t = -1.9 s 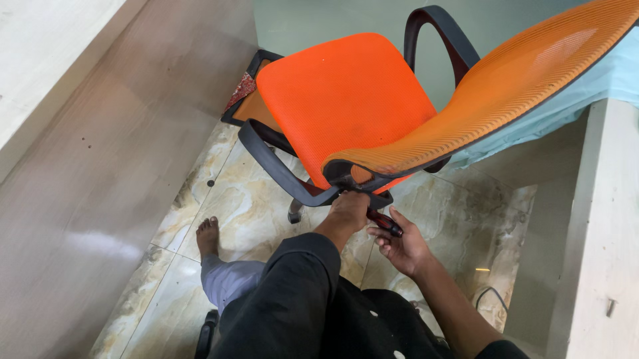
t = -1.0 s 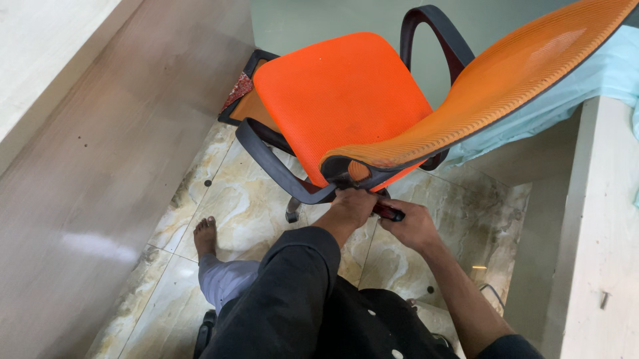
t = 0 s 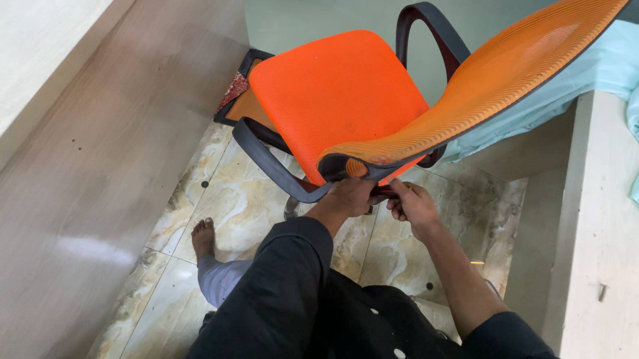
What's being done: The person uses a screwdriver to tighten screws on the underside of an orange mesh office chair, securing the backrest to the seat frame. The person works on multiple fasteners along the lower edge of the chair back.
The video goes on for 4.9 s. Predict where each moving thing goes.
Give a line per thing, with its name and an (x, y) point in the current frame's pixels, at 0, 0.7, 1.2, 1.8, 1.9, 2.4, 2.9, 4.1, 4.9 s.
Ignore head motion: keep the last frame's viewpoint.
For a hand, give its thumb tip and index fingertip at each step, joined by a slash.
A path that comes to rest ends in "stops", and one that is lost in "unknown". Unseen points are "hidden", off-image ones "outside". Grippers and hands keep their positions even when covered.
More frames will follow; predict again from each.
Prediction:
red and black screwdriver: (383, 191) (376, 196) (365, 195) (369, 195) (368, 194) (374, 193) (371, 200) stops
left hand: (376, 203)/(372, 190) (364, 202)/(368, 187) (358, 205)/(355, 190) (359, 205)/(359, 192) (358, 204)/(357, 190) (358, 201)/(357, 190) (357, 205)/(357, 193) stops
right hand: (392, 179)/(387, 195) (377, 208)/(377, 186) (386, 209)/(372, 192) (373, 194)/(377, 193) (381, 182)/(377, 201) (385, 194)/(384, 199) (368, 206)/(370, 191) (366, 203)/(368, 191) (384, 191)/(369, 203)

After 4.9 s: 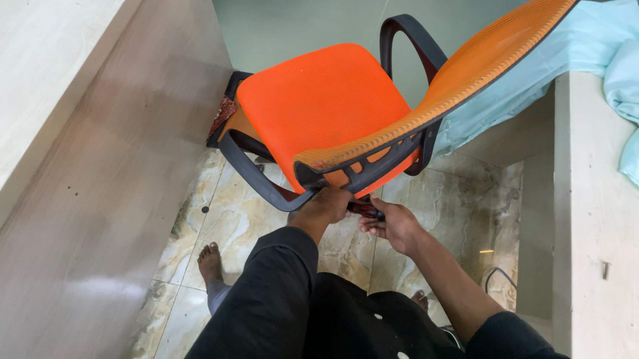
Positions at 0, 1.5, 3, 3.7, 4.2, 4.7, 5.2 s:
right hand: (374, 196)/(363, 210) (379, 191)/(368, 210) (367, 204)/(368, 200) (368, 219)/(365, 202) (365, 204)/(365, 203) (363, 204)/(365, 204) (370, 195)/(364, 204)

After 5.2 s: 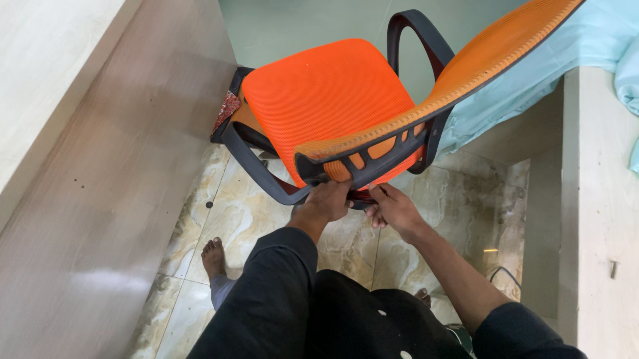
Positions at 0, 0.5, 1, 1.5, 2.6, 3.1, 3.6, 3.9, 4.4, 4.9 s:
left hand: (350, 206)/(348, 189) (349, 209)/(346, 195) (352, 207)/(340, 191) (350, 204)/(339, 195) (352, 210)/(343, 194) (348, 210)/(338, 199) (348, 208)/(340, 189) (343, 208)/(341, 195) (343, 208)/(339, 192) (345, 207)/(342, 189)
right hand: (373, 188)/(366, 197) (369, 189)/(363, 204) (371, 185)/(365, 199) (362, 186)/(363, 189) (369, 182)/(361, 195) (365, 186)/(362, 200) (366, 187)/(369, 206) (357, 207)/(354, 190) (352, 205)/(352, 189) (358, 203)/(357, 189)

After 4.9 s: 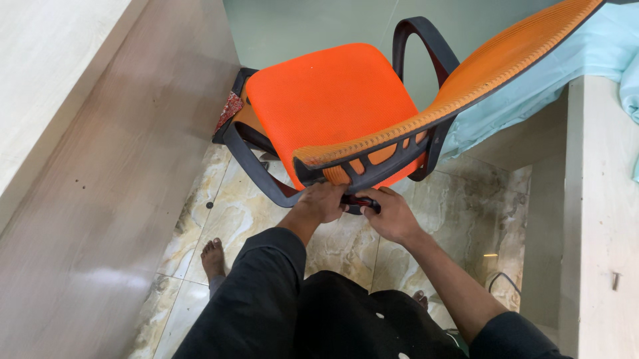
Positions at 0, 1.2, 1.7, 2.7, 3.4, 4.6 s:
right hand: (359, 206)/(358, 192) (364, 193)/(363, 199) (367, 193)/(365, 201) (361, 197)/(363, 197) (357, 204)/(361, 184) (368, 192)/(364, 195)

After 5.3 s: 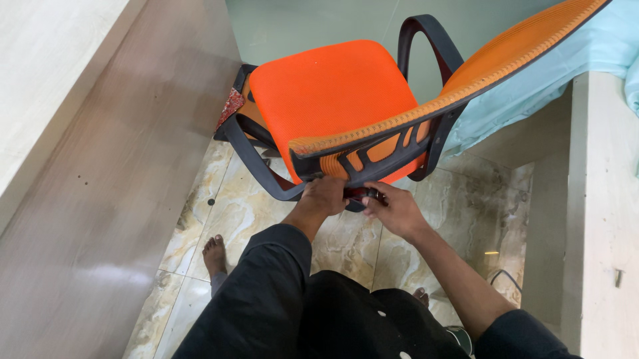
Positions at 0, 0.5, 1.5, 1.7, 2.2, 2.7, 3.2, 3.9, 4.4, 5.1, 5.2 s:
right hand: (364, 200)/(365, 189) (363, 205)/(361, 186) (361, 200)/(360, 187) (364, 192)/(365, 185) (368, 192)/(367, 190) (367, 192)/(365, 190) (365, 194)/(365, 195) (363, 202)/(364, 192) (363, 204)/(363, 188) (371, 189)/(368, 191) (370, 189)/(364, 194)

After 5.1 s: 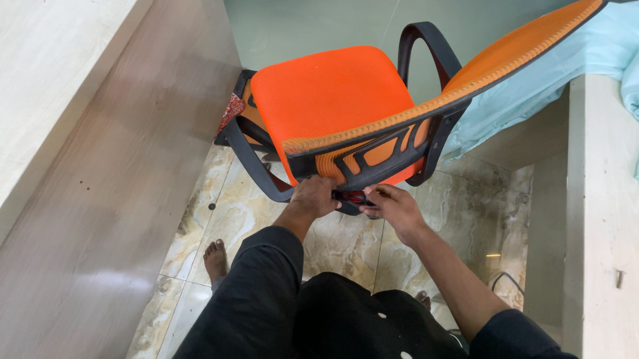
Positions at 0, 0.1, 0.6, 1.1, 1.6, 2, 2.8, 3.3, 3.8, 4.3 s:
right hand: (368, 190)/(365, 193) (367, 190)/(361, 195) (365, 191)/(361, 195) (365, 194)/(361, 197) (362, 196)/(362, 196) (363, 194)/(362, 194) (365, 193)/(362, 196) (364, 196)/(364, 193) (362, 202)/(359, 197) (365, 190)/(362, 193)

